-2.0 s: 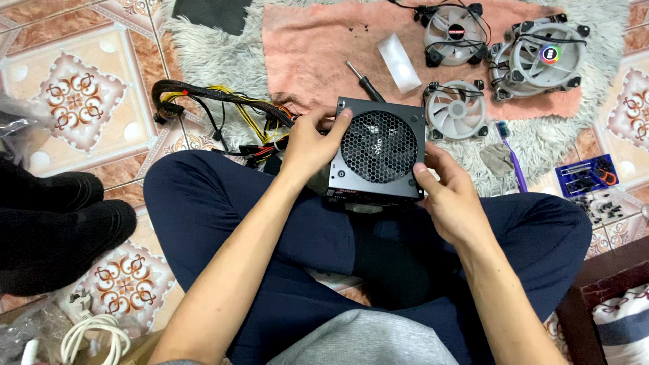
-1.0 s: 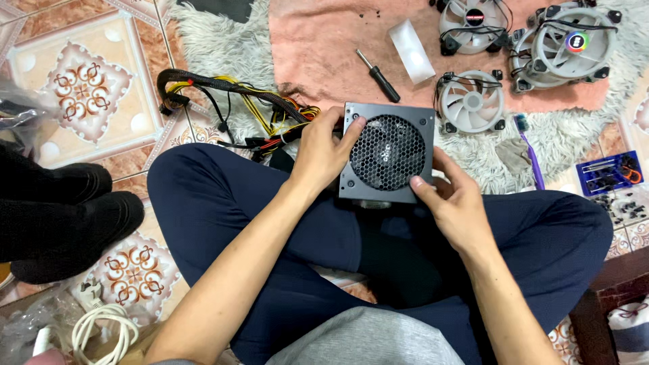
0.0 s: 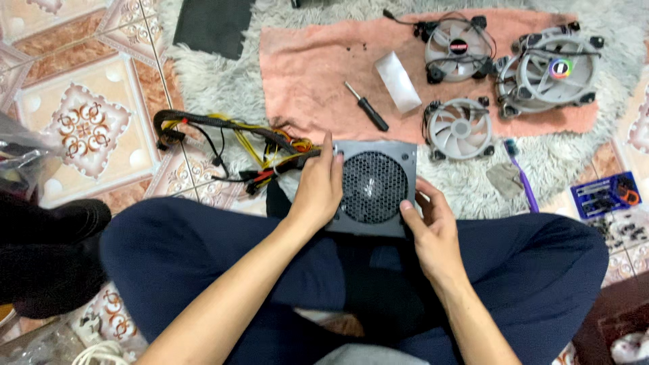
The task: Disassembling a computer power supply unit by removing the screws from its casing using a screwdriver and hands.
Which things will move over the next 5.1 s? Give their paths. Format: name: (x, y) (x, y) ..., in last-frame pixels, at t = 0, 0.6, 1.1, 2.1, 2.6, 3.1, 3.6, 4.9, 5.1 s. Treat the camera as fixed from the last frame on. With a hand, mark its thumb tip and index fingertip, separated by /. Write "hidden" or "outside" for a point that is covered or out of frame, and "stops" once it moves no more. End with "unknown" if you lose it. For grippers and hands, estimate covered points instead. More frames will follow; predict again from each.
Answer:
black power supply unit with cables: (371, 189) (375, 186) (381, 184) (378, 190) (374, 188) (371, 189) (376, 188) (359, 181) (353, 172)
left hand: (339, 159)/(329, 136) (368, 202)/(330, 177) (371, 197)/(334, 176) (345, 189)/(334, 183) (327, 185)/(323, 186) (327, 181)/(324, 186) (340, 181)/(336, 179) (304, 160)/(299, 172) (309, 167)/(317, 160)
right hand: (401, 205)/(411, 182) (410, 187)/(414, 170) (418, 188)/(415, 194) (420, 191)/(416, 191) (425, 191)/(421, 191) (416, 193)/(412, 191) (415, 194)/(415, 191) (403, 187)/(414, 162) (380, 205)/(414, 143)

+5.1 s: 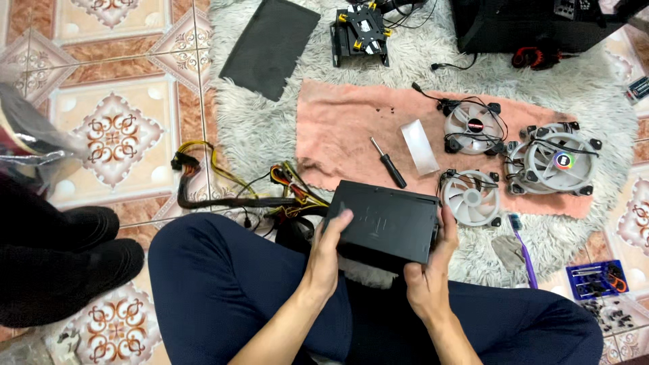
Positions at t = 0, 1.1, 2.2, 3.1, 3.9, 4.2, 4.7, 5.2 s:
black power supply unit with cables: (383, 225) (386, 235) (387, 234) (386, 234) (373, 234) (375, 232) (364, 213) (356, 211)
left hand: (342, 214)/(345, 206) (370, 216)/(350, 190) (383, 271)/(386, 204) (403, 270)/(397, 204) (361, 268)/(360, 200) (356, 265)/(358, 198) (347, 236)/(345, 178) (350, 231)/(332, 200)
right hand: (415, 265)/(444, 208) (421, 221)/(422, 213) (423, 216)/(421, 209) (432, 215)/(419, 210) (426, 221)/(417, 207) (417, 217)/(418, 202) (363, 241)/(376, 169) (365, 229)/(375, 169)

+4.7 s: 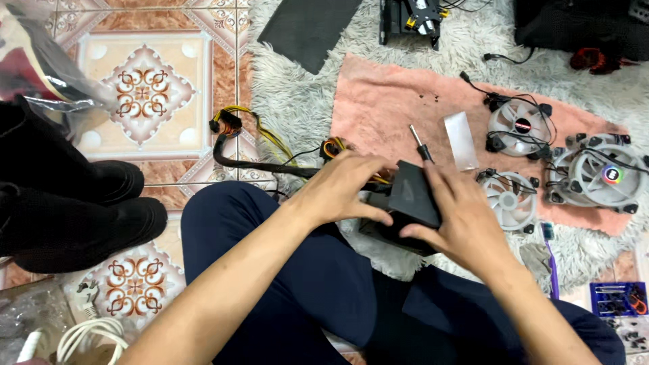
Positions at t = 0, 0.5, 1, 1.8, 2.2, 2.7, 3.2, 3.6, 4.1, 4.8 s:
black power supply unit with cables: (408, 206) (399, 203) (396, 205) (417, 208) (429, 222) (444, 170) (410, 163) (410, 149) (405, 134) (407, 139)
left hand: (390, 228)/(394, 167) (392, 223)/(376, 189) (388, 224)/(383, 182) (391, 239)/(412, 173) (407, 251)/(427, 193) (429, 173)/(433, 95) (367, 97)/(398, 126) (377, 98)/(407, 137) (362, 99)/(393, 126) (356, 113)/(397, 129)
right hand: (401, 235)/(425, 162) (405, 222)/(425, 161) (394, 233)/(424, 164) (393, 247)/(433, 171) (425, 264)/(461, 198) (526, 155)/(607, 57) (456, 188)/(468, 142) (415, 182)/(451, 136) (436, 178)/(459, 136) (376, 203)/(471, 140)

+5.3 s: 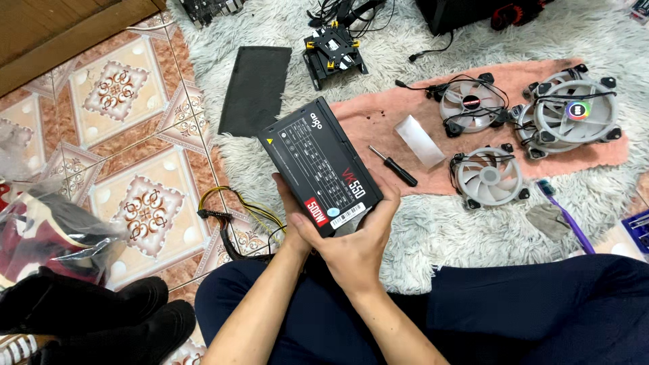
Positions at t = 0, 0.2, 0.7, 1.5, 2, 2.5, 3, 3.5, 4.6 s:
black power supply unit with cables: (320, 170) (321, 172) (335, 173) (354, 190) (387, 208) (384, 210) (367, 205) (329, 224) (340, 201)
left hand: (277, 174)/(325, 161) (277, 174)/(330, 162) (286, 185)/(323, 161) (315, 227)/(313, 143) (389, 265)/(337, 160) (385, 266)/(338, 161) (377, 264)/(372, 131) (268, 247)/(289, 241) (293, 202)/(296, 195)
right hand: (297, 217)/(371, 173) (299, 219)/(376, 178) (322, 219)/(395, 131) (373, 261)/(429, 150) (509, 218)/(443, 167) (506, 234)/(443, 164) (352, 251)/(385, 158) (323, 259)/(368, 180) (396, 160)/(365, 166)

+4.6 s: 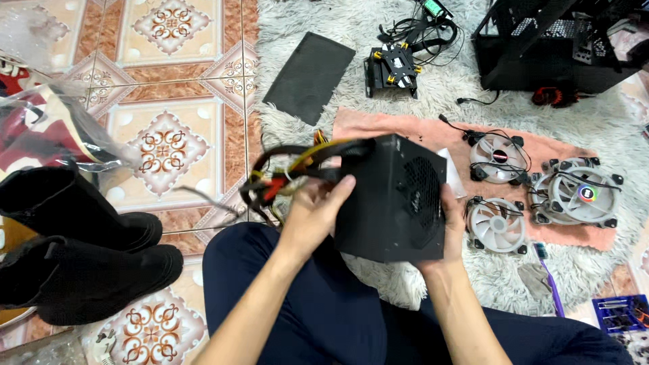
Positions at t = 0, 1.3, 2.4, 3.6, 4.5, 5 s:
black power supply unit with cables: (389, 199) (398, 211) (392, 215) stops
black-handled screwdriver: (435, 171) (435, 171) (435, 171) (451, 155) (439, 142) (448, 179)
small black screw: (410, 138) (410, 138) (410, 138) (410, 138) (402, 153) (411, 184)
left hand: (351, 185)/(348, 180) (360, 158)/(356, 136) (371, 188)/(371, 170) (363, 173)/(369, 166) (383, 161)/(386, 148) (402, 186)/(407, 179)
right hand: (447, 180)/(412, 177) (405, 215)/(375, 224) (476, 164)/(468, 140) (430, 154)/(433, 148) (403, 154)/(404, 158) (413, 186)/(413, 188)

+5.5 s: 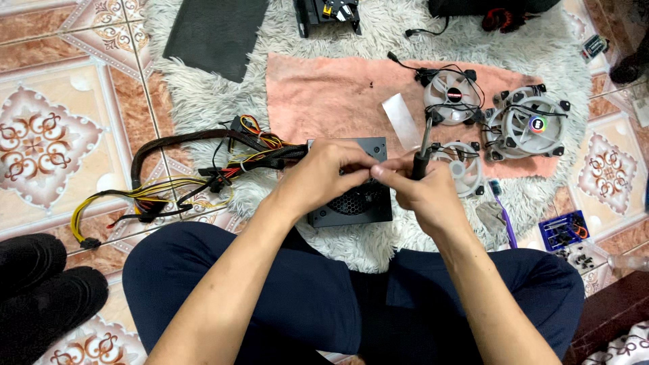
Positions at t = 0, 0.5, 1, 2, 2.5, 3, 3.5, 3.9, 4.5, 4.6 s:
black-handled screwdriver: (422, 155) (437, 181) (432, 171) (422, 143) (390, 132) (394, 128) (421, 119) (436, 129) (410, 133) (409, 133)
small black screw: (373, 168) (388, 189) (388, 177) (398, 154) (387, 147) (387, 143) hidden hidden hidden hidden
left hand: (371, 175)/(379, 169) (385, 193)/(393, 188) (382, 180)/(392, 173) (314, 111)/(315, 107) (285, 100)/(298, 97) (333, 134)/(338, 126) (386, 151)/(389, 137) stops
right hand: (376, 171)/(379, 167) (389, 190)/(389, 190) (387, 181)/(388, 177) (396, 159)/(398, 149) (389, 149)/(397, 147) (388, 150)/(398, 145) (399, 147)/(404, 132) (451, 131)/(433, 117) (433, 133)/(409, 127) (430, 133)/(410, 127)

